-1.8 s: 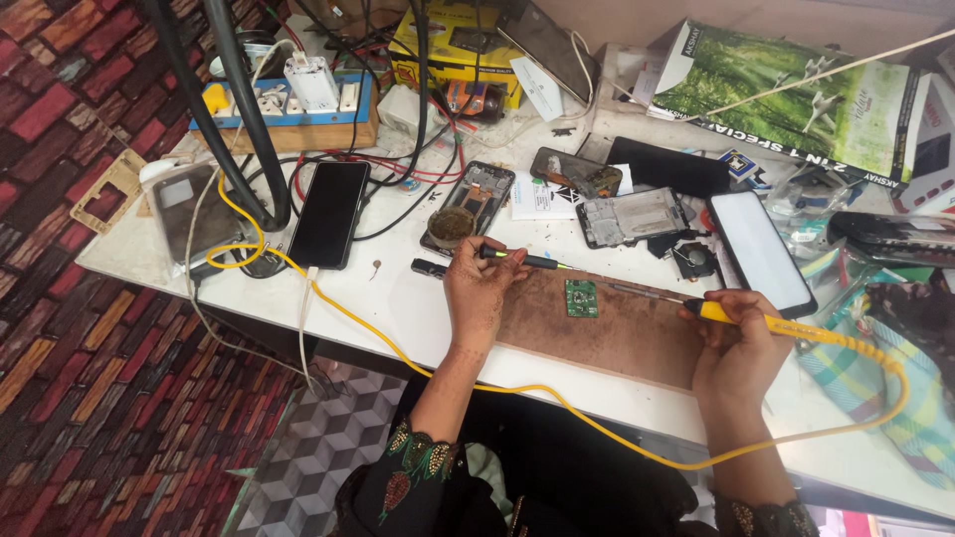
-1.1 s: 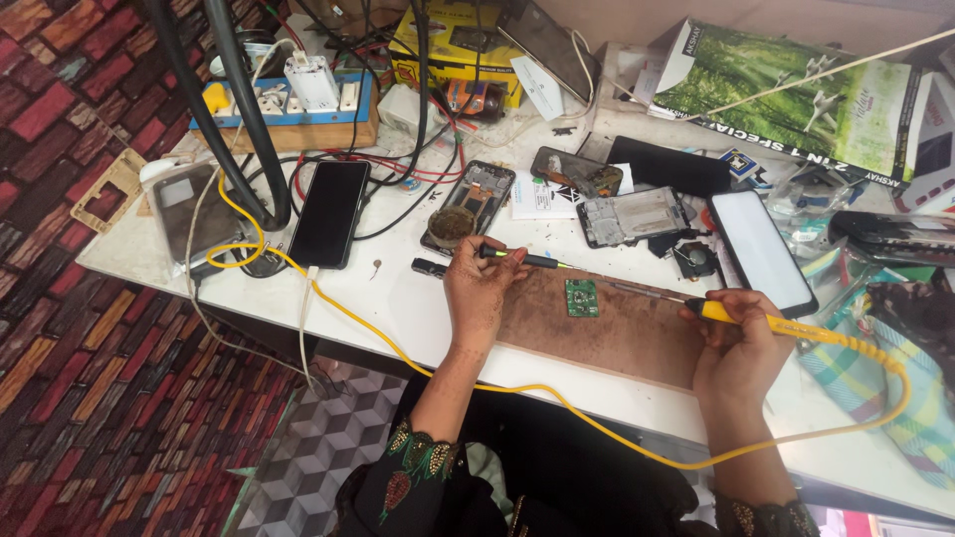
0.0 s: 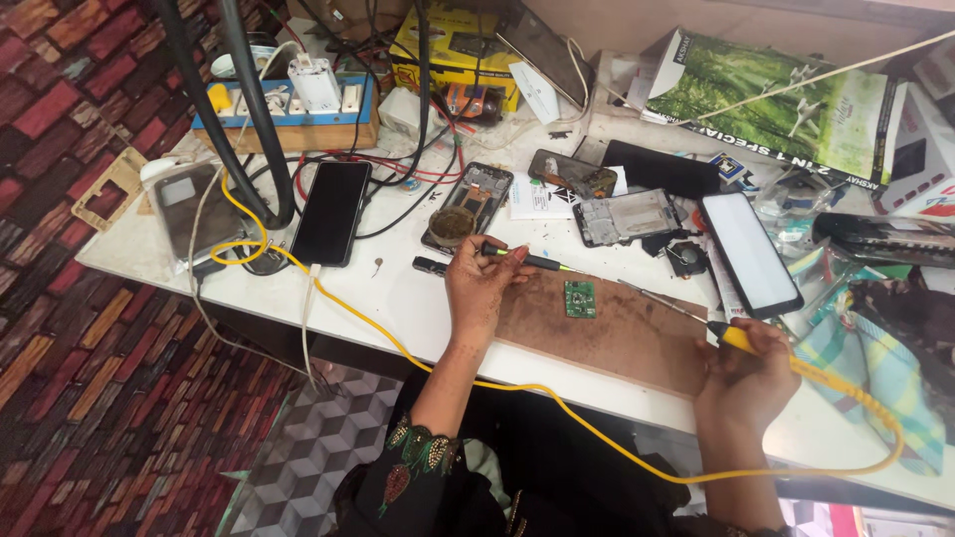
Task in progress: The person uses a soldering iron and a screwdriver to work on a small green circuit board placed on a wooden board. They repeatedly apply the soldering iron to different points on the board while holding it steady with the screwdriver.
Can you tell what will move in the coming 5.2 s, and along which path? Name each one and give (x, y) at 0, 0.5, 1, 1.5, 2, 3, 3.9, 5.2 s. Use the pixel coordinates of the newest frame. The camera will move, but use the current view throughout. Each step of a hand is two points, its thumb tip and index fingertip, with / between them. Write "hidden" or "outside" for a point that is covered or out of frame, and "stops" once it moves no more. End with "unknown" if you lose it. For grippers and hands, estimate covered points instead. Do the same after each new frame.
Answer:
yellow soldering iron: (733, 336) (738, 334) (721, 342) (718, 342) (740, 364) (747, 426) stops
black and green screwdriver: (536, 261) (535, 269) (567, 327) stops
left hand: (520, 250)/(504, 246) (518, 260)/(504, 256) (552, 324)/(535, 311) (557, 325)/(544, 311) stops
right hand: (763, 338)/(759, 334) (771, 339)/(764, 330) (755, 335)/(739, 336) (748, 339)/(733, 340) (770, 370)/(766, 365) (777, 438)/(762, 430) (781, 436)/(765, 430) (773, 435)/(751, 428)

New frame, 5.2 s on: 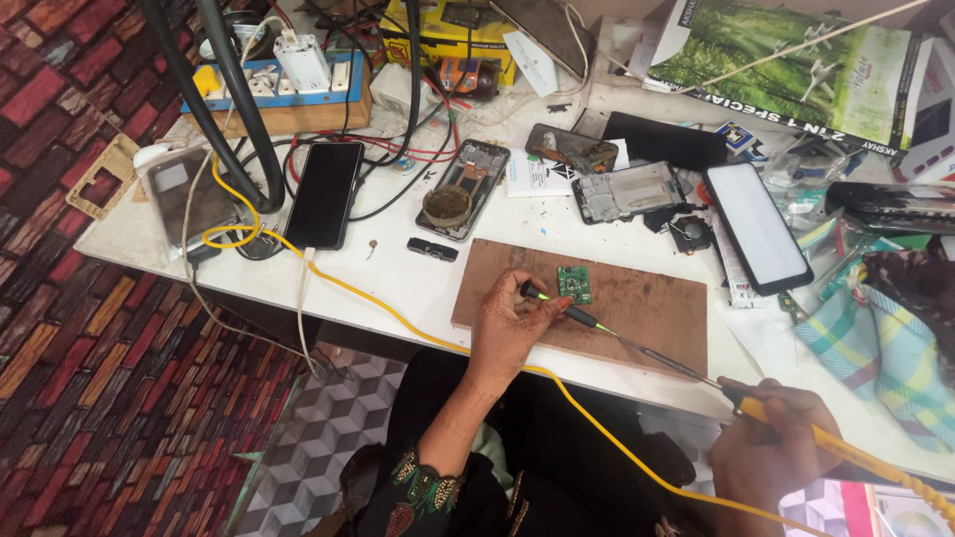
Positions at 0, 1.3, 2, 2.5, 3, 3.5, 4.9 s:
yellow soldering iron: (749, 404) (748, 400) (759, 401) (753, 399) (756, 383) (754, 393) (750, 385)
right hand: (781, 414)/(758, 407) (780, 408)/(762, 403) (794, 406)/(772, 406) (783, 406)/(765, 400) (790, 389)/(774, 384) (787, 401)/(769, 394) (780, 392)/(763, 383)

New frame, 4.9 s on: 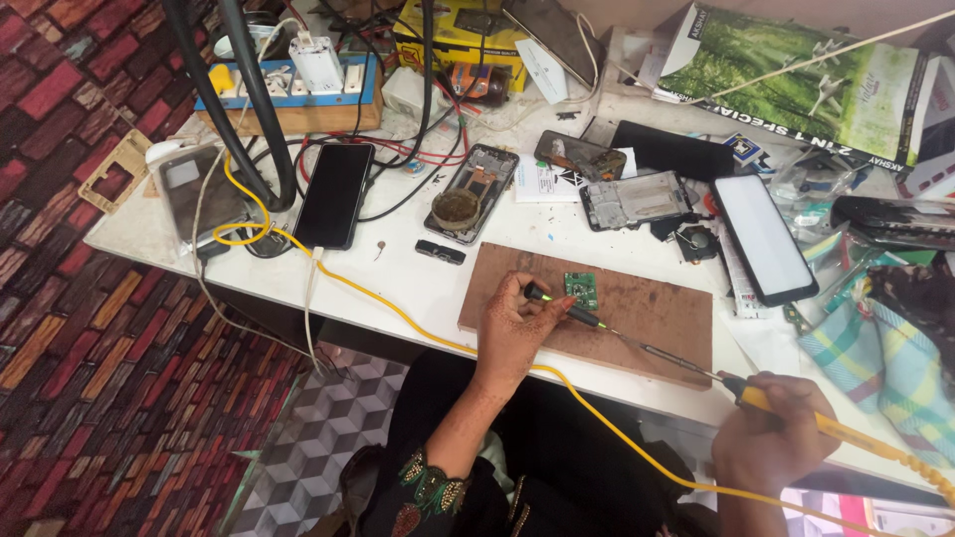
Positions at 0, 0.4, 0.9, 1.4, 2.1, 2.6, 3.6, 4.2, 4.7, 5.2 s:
yellow soldering iron: (752, 395) (756, 388) (751, 393) (745, 376) (750, 393) (750, 400) (735, 372) (731, 326) (730, 318) (724, 311)
black and green screwdriver: (571, 310) (569, 305) (568, 309) (564, 300) (568, 308) (567, 309) (560, 295) (539, 283) (525, 270) (529, 270)
left hand: (567, 302)/(548, 292) (562, 297)/(542, 290) (562, 299)/(544, 291) (556, 292)/(540, 284) (562, 298)/(543, 291) (562, 299)/(543, 291) (548, 285)/(531, 281) (527, 278)/(511, 278) (511, 260)/(499, 253) (516, 262)/(507, 255)
right hand: (782, 403)/(765, 394) (787, 396)/(773, 388) (780, 400)/(764, 389) (774, 383)/(759, 376) (781, 404)/(764, 391) (780, 408)/(766, 400) (769, 377)/(751, 372) (761, 321)/(751, 322) (761, 306)/(744, 309) (766, 287)/(725, 318)

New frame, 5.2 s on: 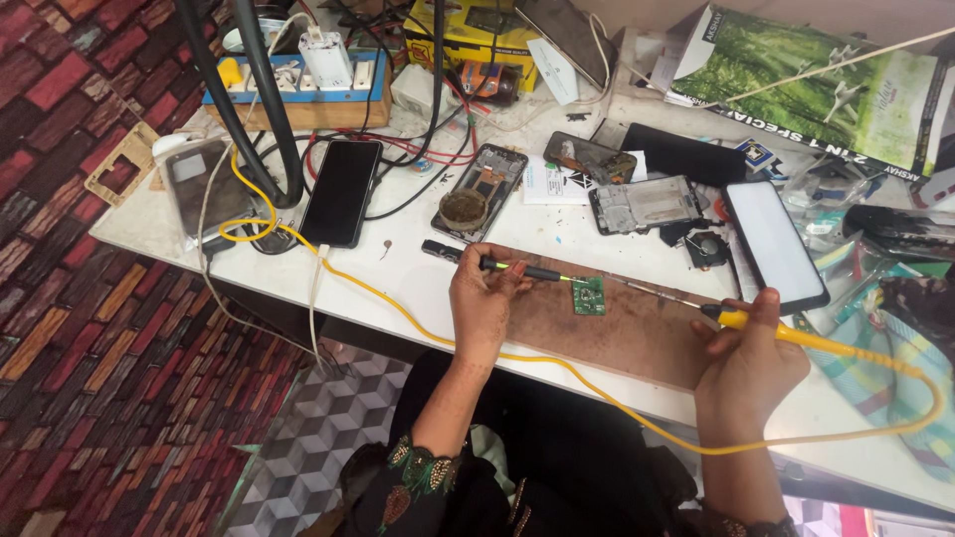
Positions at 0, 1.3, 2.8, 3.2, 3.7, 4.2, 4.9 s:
right hand: (774, 295)/(731, 324) (765, 290)/(734, 307) (777, 300)/(739, 315) (775, 304)/(759, 306) (745, 322)/(752, 319) stops

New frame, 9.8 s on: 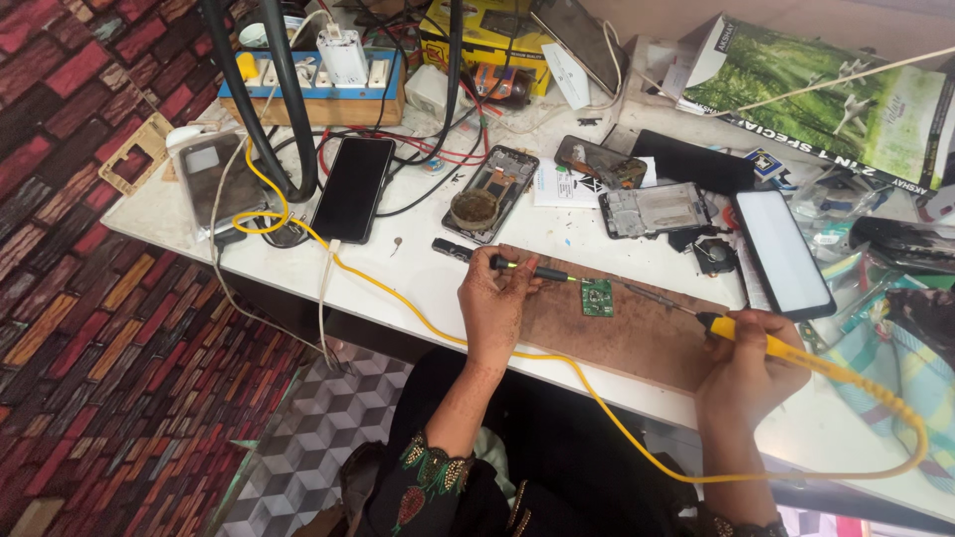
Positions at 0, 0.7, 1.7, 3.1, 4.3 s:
yellow soldering iron: (724, 327) (725, 321) (727, 323) (727, 324) (744, 317)
black and green screwdriver: (543, 272) (544, 271) (543, 273) (544, 273) (553, 246)
left hand: (533, 261)/(519, 257) (533, 262)/(519, 256) (532, 262)/(518, 257) (533, 262)/(521, 257) (543, 236)/(528, 232)
right hand: (747, 317)/(744, 321) (750, 309)/(743, 317) (752, 312)/(747, 317) (753, 315)/(751, 320) (774, 304)/(763, 312)

